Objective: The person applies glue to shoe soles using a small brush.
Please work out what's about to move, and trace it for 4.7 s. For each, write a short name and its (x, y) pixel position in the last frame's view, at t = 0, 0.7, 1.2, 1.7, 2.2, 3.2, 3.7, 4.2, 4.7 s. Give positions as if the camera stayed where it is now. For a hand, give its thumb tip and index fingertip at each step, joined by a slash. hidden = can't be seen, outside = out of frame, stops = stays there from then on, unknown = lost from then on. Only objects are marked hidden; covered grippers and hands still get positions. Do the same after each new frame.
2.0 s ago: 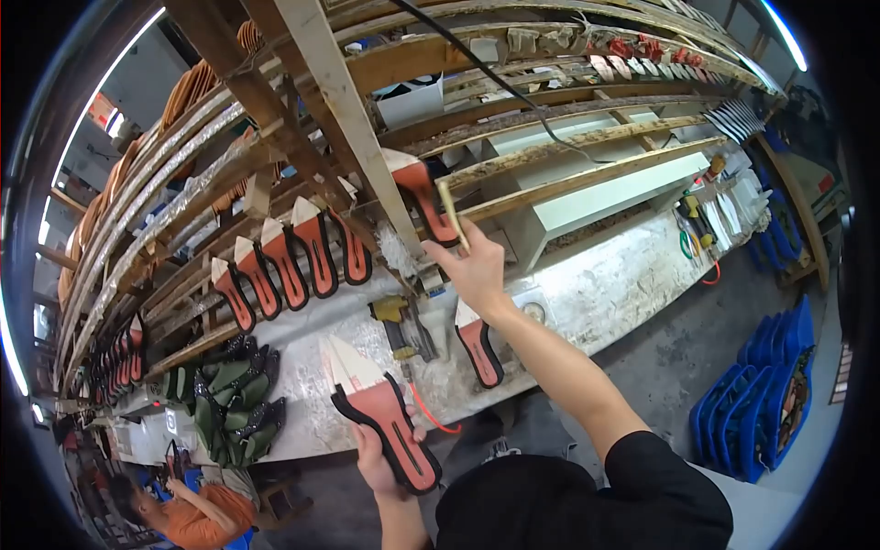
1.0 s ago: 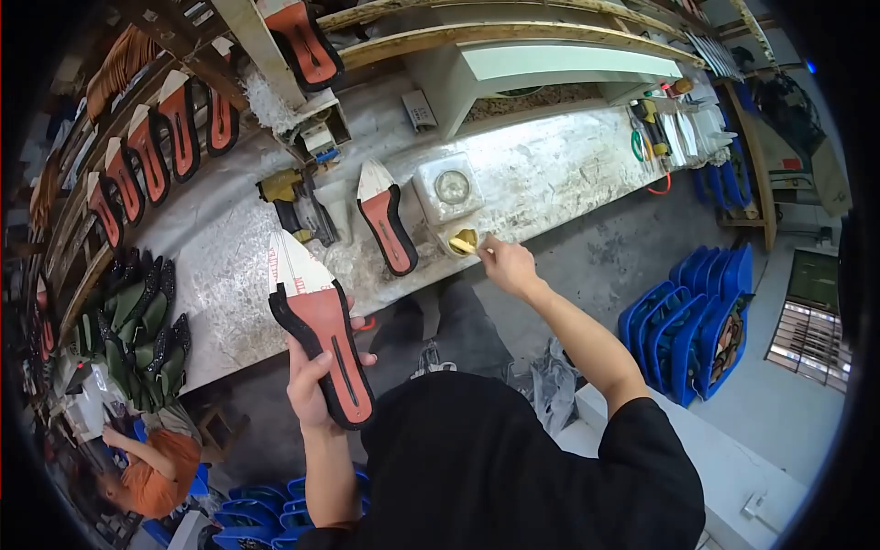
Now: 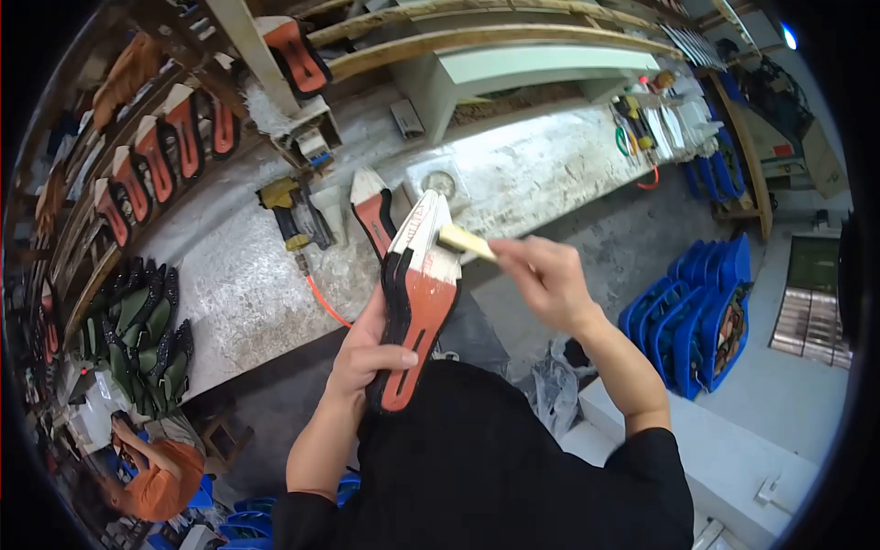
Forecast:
small wooden glue brush: (470, 243) (457, 155) (397, 277) (398, 351) (354, 245) (375, 347) (423, 393) (350, 373) (387, 221)
stack of red and white insoles: (413, 302) (360, 341) (341, 356) (327, 332) (332, 324) (318, 335) (304, 317) (306, 320) (306, 310)
red and white insole with black trim: (425, 302) (370, 365) (348, 381) (324, 347) (321, 347) (320, 346) (306, 321) stops
left hand: (409, 362)/(411, 272) (363, 445)/(348, 310) (344, 458)/(319, 324) (343, 417)/(305, 287) (363, 414)/(322, 292) (314, 364)/(294, 269) (276, 324)/(282, 264) (269, 327)/(267, 268) (296, 345)/(281, 263)
right hand: (508, 288)/(492, 274) (494, 231)/(475, 201) (467, 271)/(441, 256) (468, 323)/(439, 319) (427, 260)/(396, 244) (448, 325)/(414, 325) (445, 371)/(412, 368) (420, 348)/(384, 349) (473, 262)/(441, 239)

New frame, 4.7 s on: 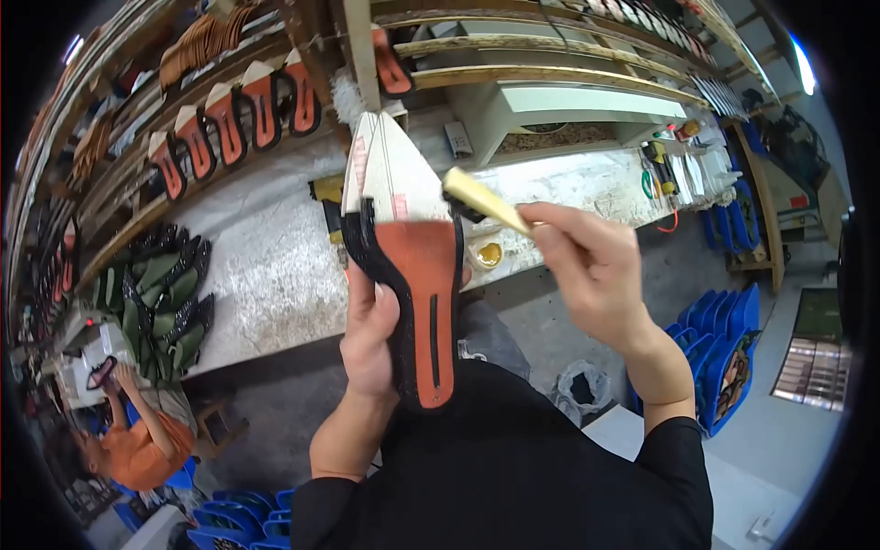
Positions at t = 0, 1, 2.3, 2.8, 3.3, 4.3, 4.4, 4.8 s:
small wooden glue brush: (487, 202) (544, 244) (470, 186) (547, 122) (522, 209) (447, 302) (444, 315) (427, 395)
stack of red and white insoles: (406, 264) (448, 193) (423, 272) (431, 309) (411, 306) (405, 300) (405, 299) (397, 291)
red and white insole with black trim: (419, 264) (452, 206) (422, 50) stops
red and white insole with black trim: hidden hidden (431, 270) (442, 311) (417, 308) (410, 299) (409, 299) (398, 292)
left hand: (393, 291)/(388, 224) (429, 191)/(410, 158) (406, 349)/(407, 255) (418, 404)/(431, 307) (401, 406)/(404, 295) (390, 317)/(407, 254) (378, 297)/(407, 255) (363, 271)/(395, 238)
right hand: (546, 239)/(525, 220) (505, 292)/(514, 254) (533, 218)/(515, 190) (567, 230)/(555, 205) (549, 295)/(534, 280) (514, 294)/(484, 280) (513, 305)/(482, 295) (498, 372)/(467, 374)

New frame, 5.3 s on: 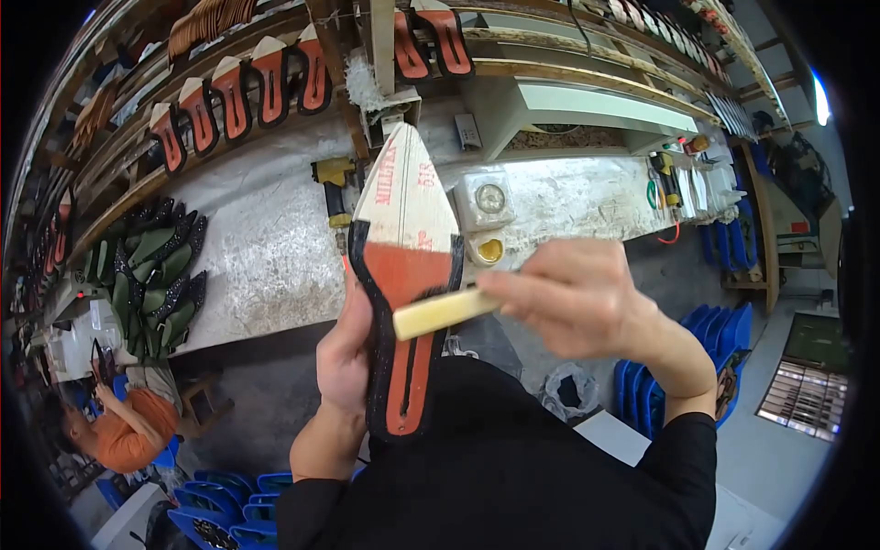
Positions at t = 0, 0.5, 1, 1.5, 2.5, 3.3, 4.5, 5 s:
small wooden glue brush: (444, 312) (461, 293) (474, 243) (517, 270) (511, 48) (496, 257) (521, 218) (561, 179)
stack of red and white insoles: (404, 279) (400, 282) (443, 258) (445, 215) (377, 236) (394, 270) (474, 292) (458, 308)
red and white insole with black trim: (408, 279) (412, 278) (468, 246) (473, 184) (509, 1) (514, 65) stops
left hand: (354, 289)/(391, 242) (361, 296)/(387, 249) (427, 279)/(435, 223) (431, 210)/(434, 173) (350, 241)/(352, 205) (388, 280)/(391, 239) (444, 364)/(460, 263) (424, 401)/(442, 292)
right hand: (521, 269)/(497, 251) (518, 283)/(496, 264) (526, 291)/(512, 251) (499, 334)/(511, 271) (489, 67)/(516, 70) (515, 273)/(517, 272) (547, 274)/(536, 256) (568, 264)/(562, 244)

